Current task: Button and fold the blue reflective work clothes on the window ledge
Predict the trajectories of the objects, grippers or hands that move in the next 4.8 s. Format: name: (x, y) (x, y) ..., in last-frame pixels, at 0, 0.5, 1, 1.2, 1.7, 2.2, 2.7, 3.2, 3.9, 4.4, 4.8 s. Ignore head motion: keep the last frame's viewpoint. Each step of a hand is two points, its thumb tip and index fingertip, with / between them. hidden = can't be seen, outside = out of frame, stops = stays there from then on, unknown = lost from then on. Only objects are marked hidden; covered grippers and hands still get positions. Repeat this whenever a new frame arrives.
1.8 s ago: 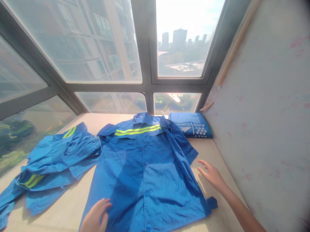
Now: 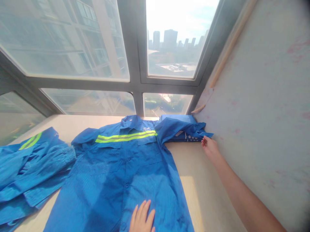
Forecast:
blue work jacket with reflective stripes: (126, 175) (127, 173) (128, 171) (129, 171) (131, 173) (129, 178) (128, 178) (130, 176) (135, 169) stops
left hand: (147, 224)/(154, 212) (150, 215)/(155, 204) (149, 212)/(156, 203) (153, 211)/(158, 202) (163, 201)/(166, 190) (133, 193)/(147, 191) (142, 210)/(142, 195) (145, 171)/(144, 165) unknown

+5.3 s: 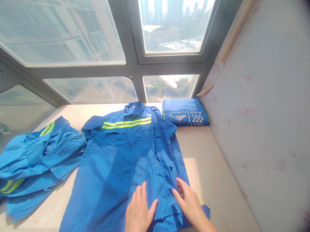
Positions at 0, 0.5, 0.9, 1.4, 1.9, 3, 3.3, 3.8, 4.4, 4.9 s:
blue work jacket with reflective stripes: (134, 158) (131, 169) (133, 165) (133, 163) (134, 163) (131, 168) (131, 168) (131, 168) (131, 168) (133, 159)
crumpled blue work jacket with reflective stripes: (41, 158) (41, 158) (41, 158) (41, 158) (41, 158) (41, 158) (41, 158) (46, 165) (13, 180) outside
left hand: (151, 197)/(146, 184) (155, 215)/(156, 212) (161, 220)/(158, 219) (160, 215)/(161, 202) outside/(200, 217) (173, 229)/(170, 201) (144, 210)/(148, 193) (81, 167)/(86, 156) (73, 159)/(75, 153) (84, 127)/(89, 128)
right hand: (175, 189)/(175, 180) (190, 197)/(188, 188) (190, 201)/(188, 198) (184, 158)/(182, 157) (176, 125)/(176, 126) (151, 161)/(151, 149) (154, 162)/(153, 151) (158, 165)/(157, 154) (157, 157)/(153, 148) (160, 157)/(155, 148)

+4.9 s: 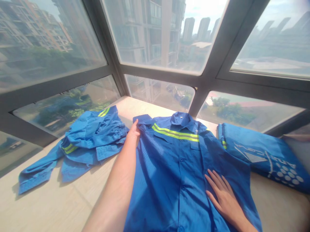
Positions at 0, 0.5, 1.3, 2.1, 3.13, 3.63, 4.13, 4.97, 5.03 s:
blue work jacket with reflective stripes: (181, 177) (181, 180) (182, 181) (182, 182) (182, 186) (181, 181) (182, 186) (185, 196) (184, 196)
left hand: (141, 118)/(143, 120) (128, 108)/(124, 106) (133, 157)/(133, 148) (143, 152)/(140, 143) (63, 86)/(57, 80) (65, 125)/(58, 131) unknown

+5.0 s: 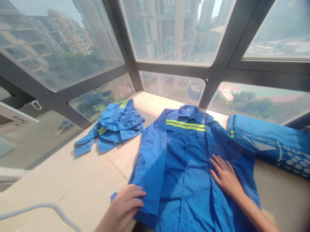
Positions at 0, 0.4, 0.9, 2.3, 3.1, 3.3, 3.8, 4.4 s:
blue work jacket with reflective stripes: (186, 164) (186, 163) (185, 154) (185, 167) stops
left hand: (137, 206)/(145, 208) (140, 180)/(145, 174) (161, 170)/(162, 157) unknown
right hand: (212, 171)/(209, 159) (211, 165)/(210, 158) (164, 112)/(166, 113) (198, 201)/(195, 187) (225, 217)/(225, 200) (214, 224)/(213, 203) outside/(252, 227) outside

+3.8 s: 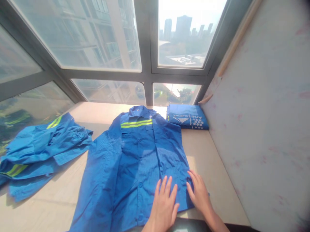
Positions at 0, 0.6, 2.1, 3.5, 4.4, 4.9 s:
blue work jacket with reflective stripes: (139, 159) (139, 159) (136, 162) (146, 160) (146, 158) (149, 157)
left hand: (174, 206)/(177, 187) (178, 215)/(179, 198) (153, 204)/(151, 198) (142, 210)/(142, 196) unknown
right hand: (188, 183)/(187, 173) (191, 188)/(189, 185) (140, 141)/(141, 135) (149, 133)/(149, 132) (103, 142)/(99, 141) (124, 130)/(118, 130)

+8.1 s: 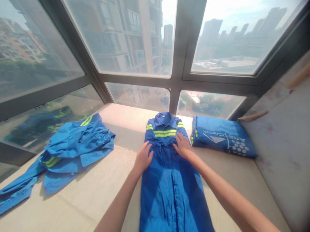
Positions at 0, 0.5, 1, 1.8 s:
left hand: (152, 152)/(152, 145) (160, 219)/(166, 204) (158, 212)/(163, 204) outside/(158, 230)
right hand: (175, 144)/(176, 137) outside outside outside

